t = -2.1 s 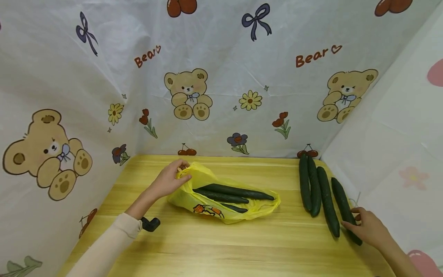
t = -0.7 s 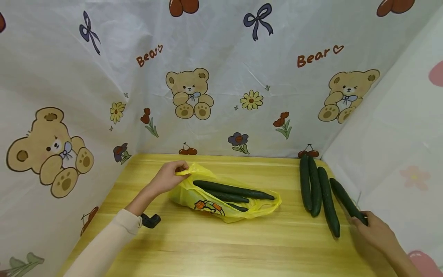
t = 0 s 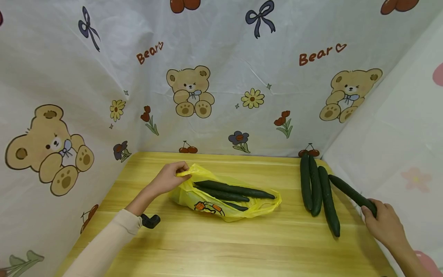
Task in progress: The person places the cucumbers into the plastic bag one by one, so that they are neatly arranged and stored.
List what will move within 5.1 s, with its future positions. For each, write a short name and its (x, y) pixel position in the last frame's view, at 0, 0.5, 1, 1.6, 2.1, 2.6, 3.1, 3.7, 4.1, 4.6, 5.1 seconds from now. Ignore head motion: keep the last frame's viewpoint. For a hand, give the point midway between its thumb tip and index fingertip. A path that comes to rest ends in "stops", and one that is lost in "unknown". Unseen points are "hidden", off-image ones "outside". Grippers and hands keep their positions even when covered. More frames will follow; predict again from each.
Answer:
dark green cucumber: (354, 195) (353, 189) (345, 186) (324, 188) (313, 192) (298, 199) (274, 198) (242, 194) (233, 192) (230, 194) (230, 198)
right hand: (372, 205) (372, 198) (363, 195) (342, 196) (331, 199) (317, 204) (297, 201) (263, 194) (252, 189) (251, 195) (254, 200)

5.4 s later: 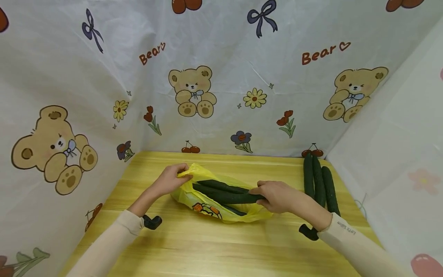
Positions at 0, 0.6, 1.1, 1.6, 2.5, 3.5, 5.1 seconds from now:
dark green cucumber: (232, 198) (231, 201) (227, 193) (216, 186) (212, 190) (216, 197) (216, 197)
dark green cucumber: (331, 200) (331, 200) (331, 200) (331, 200) (331, 200) (331, 200) (344, 192)
left hand: (191, 178) (191, 178) (191, 178) (191, 178) (193, 178) (193, 178) (201, 168)
right hand: (257, 200) (258, 205) (250, 192) (234, 185) (223, 191) (282, 182) (359, 206)

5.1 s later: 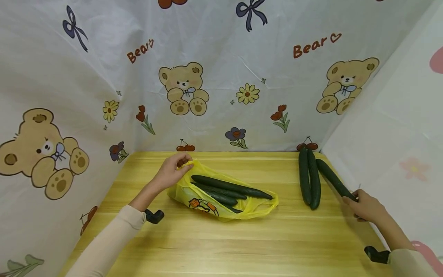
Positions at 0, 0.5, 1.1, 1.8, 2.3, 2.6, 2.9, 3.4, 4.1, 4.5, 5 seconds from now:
dark green cucumber: (338, 185) (342, 178) (346, 172) (339, 172) (329, 173) (322, 175) (314, 176) (304, 179) (285, 182) (271, 189) (249, 190)
right hand: (353, 197) (362, 186) (367, 179) (360, 178) (350, 180) (343, 181) (335, 183) (325, 185) (309, 188) (295, 193) (272, 191)

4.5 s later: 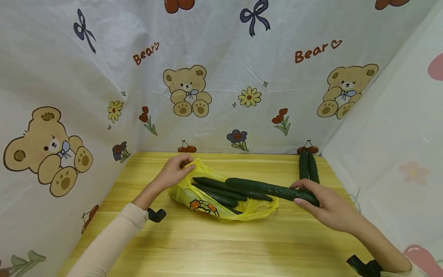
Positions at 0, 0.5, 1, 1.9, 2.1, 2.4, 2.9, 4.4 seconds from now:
dark green cucumber: (272, 190) (250, 191) (231, 186) (212, 179) (212, 179) (214, 184) stops
right hand: (295, 195) (273, 193) (252, 186) (226, 179) (225, 179) (233, 175) (250, 173) (321, 190)

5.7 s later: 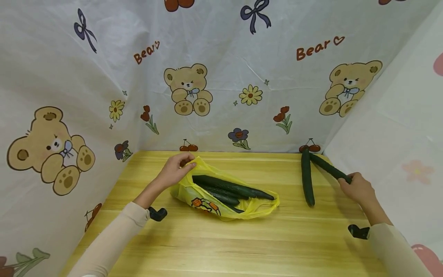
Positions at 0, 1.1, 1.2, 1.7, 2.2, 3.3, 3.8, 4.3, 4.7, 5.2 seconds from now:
dark green cucumber: (332, 171) (336, 167) (339, 168) (342, 168) (337, 168) (312, 168) (302, 169) (290, 173) (282, 177) (275, 183)
right hand: (351, 179) (352, 174) (353, 174) (358, 176) (351, 175) (333, 175) (322, 178) (310, 182) (303, 185) (298, 192)

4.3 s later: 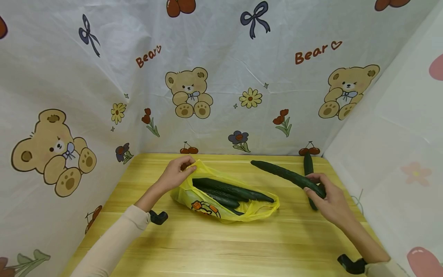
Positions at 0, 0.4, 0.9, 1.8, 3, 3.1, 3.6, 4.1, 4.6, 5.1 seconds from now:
dark green cucumber: (289, 175) (282, 179) (274, 185) (247, 190) (213, 181) (213, 182) (213, 184) (219, 191) stops
right hand: (309, 184) (303, 187) (297, 194) (269, 193) (224, 182) (222, 181) (222, 183) (235, 177) (270, 177) (311, 185)

